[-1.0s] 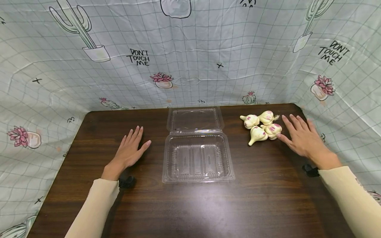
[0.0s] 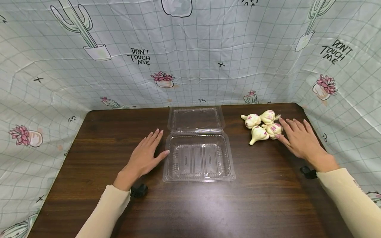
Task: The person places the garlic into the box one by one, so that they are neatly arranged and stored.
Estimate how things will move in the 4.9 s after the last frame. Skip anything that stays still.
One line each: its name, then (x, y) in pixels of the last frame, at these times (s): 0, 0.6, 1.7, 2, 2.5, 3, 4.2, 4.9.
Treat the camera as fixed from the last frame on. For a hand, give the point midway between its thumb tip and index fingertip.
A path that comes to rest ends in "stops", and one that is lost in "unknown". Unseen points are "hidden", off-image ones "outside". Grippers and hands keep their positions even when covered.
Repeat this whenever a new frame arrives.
white garlic bulb with purple streaks: (274, 131) (274, 131) (274, 131) (274, 131) (274, 131) (274, 130) (271, 124) (243, 129)
left hand: (167, 141) (171, 144) (169, 146) (169, 147) stops
right hand: (278, 127) (275, 128) (274, 127) (274, 127) (274, 129) (275, 129) (272, 124) (245, 127)

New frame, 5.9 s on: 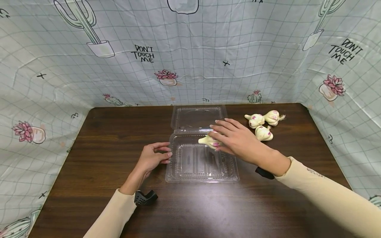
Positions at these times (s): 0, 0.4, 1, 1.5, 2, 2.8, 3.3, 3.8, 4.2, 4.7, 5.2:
white garlic bulb with purple streaks: (212, 141) (203, 144) (194, 148) (192, 151) (190, 152) (191, 148) stops
right hand: (213, 141) (204, 143) (194, 146) (193, 150) (190, 150) (200, 144) (229, 138) (247, 137) (257, 138) (261, 137) (263, 135)

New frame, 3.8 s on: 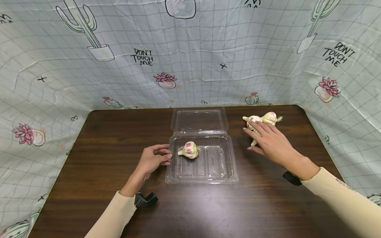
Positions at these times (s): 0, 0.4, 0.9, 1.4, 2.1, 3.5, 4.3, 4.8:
white garlic bulb with purple streaks: (257, 138) (257, 138) (257, 138) (259, 136) (260, 140) (222, 149) (199, 159) (191, 164)
right hand: (245, 138) (254, 139) (258, 138) (261, 136) (259, 140) (225, 149) (205, 160) (196, 164)

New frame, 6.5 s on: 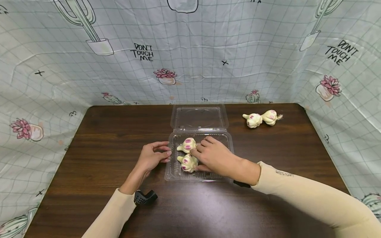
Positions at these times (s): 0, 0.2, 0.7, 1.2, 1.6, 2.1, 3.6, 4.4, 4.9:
white garlic bulb with purple streaks: (254, 120) (254, 120) (254, 120) (254, 120) (254, 120) (254, 120) (253, 121) (250, 119) (246, 123)
right hand: (196, 160) (191, 164) (194, 160) (226, 131) (247, 122) (252, 119) (252, 120) (251, 119) (246, 123)

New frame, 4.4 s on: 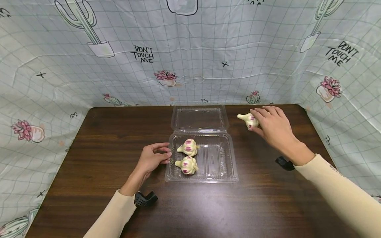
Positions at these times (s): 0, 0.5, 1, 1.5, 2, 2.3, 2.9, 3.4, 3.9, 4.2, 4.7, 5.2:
white garlic bulb with purple streaks: (250, 120) (245, 125) (241, 127) (237, 130) (230, 137) (225, 141) (220, 149) (215, 150) stops
right hand: (251, 120) (246, 124) (242, 127) (237, 130) (230, 136) (226, 141) (221, 148) (216, 149) stops

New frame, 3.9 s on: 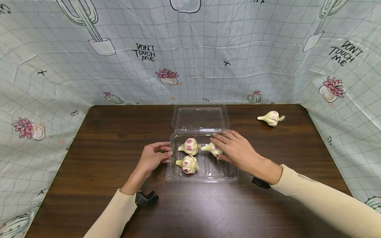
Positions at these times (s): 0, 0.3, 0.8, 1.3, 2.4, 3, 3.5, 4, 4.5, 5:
right hand: (215, 148) (215, 148) (215, 148) (215, 147) (217, 147) (237, 132) (255, 123) (267, 119) stops

